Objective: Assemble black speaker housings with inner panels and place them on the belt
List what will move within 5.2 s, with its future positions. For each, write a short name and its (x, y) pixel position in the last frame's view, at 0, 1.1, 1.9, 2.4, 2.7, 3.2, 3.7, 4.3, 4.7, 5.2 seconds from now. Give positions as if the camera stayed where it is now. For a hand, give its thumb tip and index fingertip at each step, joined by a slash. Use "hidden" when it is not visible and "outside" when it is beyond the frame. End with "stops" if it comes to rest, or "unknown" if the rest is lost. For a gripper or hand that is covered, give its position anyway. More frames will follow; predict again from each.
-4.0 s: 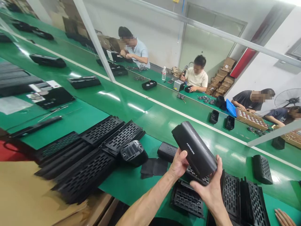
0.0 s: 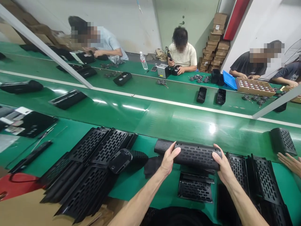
black speaker housing: (195, 157) (213, 129) (233, 135) stops
black perforated grille panel: (195, 155) (212, 129) (246, 139) stops
black mesh fabric sheet: (153, 166) (153, 166) (157, 164) (157, 167) (159, 179) (189, 200) (196, 188) (195, 198) (192, 191) (190, 190)
black perforated grille panel: (195, 188) (195, 188) (195, 188) (195, 188) (195, 188) (195, 188) (196, 187) (195, 195) (192, 191) (190, 191)
left hand: (179, 149)/(178, 140) (186, 137)/(181, 129) (163, 166)/(163, 168) (157, 177)/(159, 180) (163, 187)/(165, 187) (179, 188)/(178, 188) (185, 184)/(183, 182) (179, 187)/(178, 187) (179, 178)/(177, 176) (175, 179)/(176, 174)

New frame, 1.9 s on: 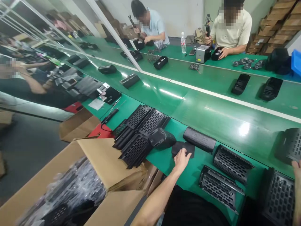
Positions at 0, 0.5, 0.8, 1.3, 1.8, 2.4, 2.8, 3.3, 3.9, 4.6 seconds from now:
black mesh fabric sheet: (183, 149) (183, 152) (184, 164) (210, 197) (217, 188) (219, 201) (219, 192) (216, 190) (211, 186) (202, 176)
black perforated grille panel: (219, 187) (219, 187) (219, 187) (219, 187) (219, 188) (223, 200) (221, 196) (217, 193) (212, 188) (199, 178)
left hand: (188, 153)/(187, 154) (182, 161)/(184, 165) (187, 173)/(188, 173) (202, 181)/(200, 180) (206, 178)/(204, 176) (205, 182)/(202, 181) (206, 174)/(203, 170) (202, 173)/(202, 167) (197, 172)/(198, 162) (174, 173)/(188, 156)

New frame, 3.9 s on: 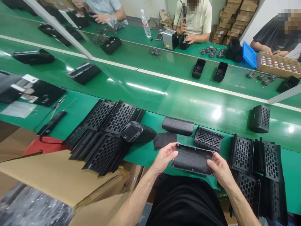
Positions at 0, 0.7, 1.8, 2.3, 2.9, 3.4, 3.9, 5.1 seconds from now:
black mesh fabric sheet: (193, 159) (183, 154) hidden (125, 178) (178, 148) hidden hidden hidden
black perforated grille panel: (193, 159) (177, 156) hidden (96, 198) (170, 156) (181, 152) (173, 142) hidden
black speaker housing: (138, 132) (138, 132) (145, 137) (154, 136) (197, 148) (195, 144) (189, 129) (213, 131)
left hand: (178, 152)/(179, 144) (155, 158)/(168, 141) unknown
right hand: (207, 159)/(205, 154) (199, 151)/(201, 147) (148, 141)/(146, 121) (156, 132)/(156, 122) (190, 133)/(194, 111) (186, 133)/(194, 109) (198, 150)/(207, 117) (225, 149)/(243, 125)

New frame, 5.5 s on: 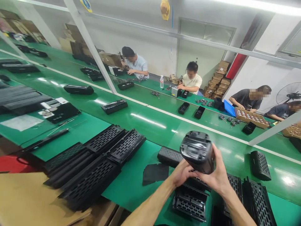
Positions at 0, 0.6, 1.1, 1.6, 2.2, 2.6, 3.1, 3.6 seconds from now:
black perforated grille panel: hidden (195, 176) (193, 180) (191, 183) (193, 183) (194, 189) (193, 183) (206, 166)
black speaker housing: (198, 153) (199, 164) (196, 169) (194, 171) (193, 183) (194, 190) (193, 184) (206, 166)
left hand: (185, 157)/(193, 154) (183, 169)/(181, 143) (180, 164)/(179, 148) (177, 169)/(178, 152) (177, 171)/(179, 161) (177, 180)/(177, 166) (180, 175)/(177, 160) (198, 160)/(193, 146)

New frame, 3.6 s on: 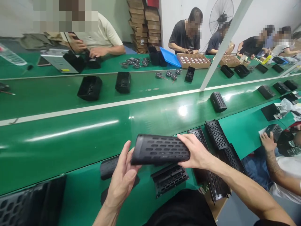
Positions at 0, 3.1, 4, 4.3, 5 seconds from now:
black mesh fabric sheet: hidden (115, 187) (140, 219) (146, 211) (167, 183)
right hand: (181, 163)/(175, 134) (116, 190)/(118, 190) (151, 184)/(151, 187) (162, 183)/(162, 181) (180, 176)/(182, 175)

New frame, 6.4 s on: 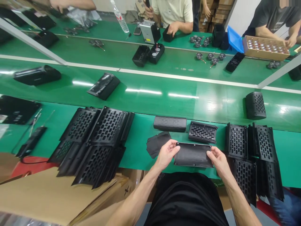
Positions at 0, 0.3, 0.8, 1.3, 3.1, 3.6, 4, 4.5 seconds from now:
black mesh fabric sheet: (193, 156) (191, 155) (188, 154) (185, 154) hidden hidden (123, 148) hidden
black perforated grille panel: (193, 155) (191, 155) (188, 154) (185, 153) hidden hidden (119, 148) (152, 144)
black speaker housing: (104, 86) (104, 86) (104, 86) (104, 86) (104, 86) (112, 76) (156, 87) (165, 137)
left hand: (181, 147)/(178, 145) (178, 146)/(176, 145) (172, 147)/(173, 143) (169, 148)/(169, 142) unknown
right hand: (207, 150)/(208, 151) (206, 150)/(207, 151) (203, 149)/(203, 149) (201, 147)/(201, 147) (100, 83)/(110, 87) (119, 72)/(120, 76) (176, 76)/(160, 89) (178, 145)/(178, 107)

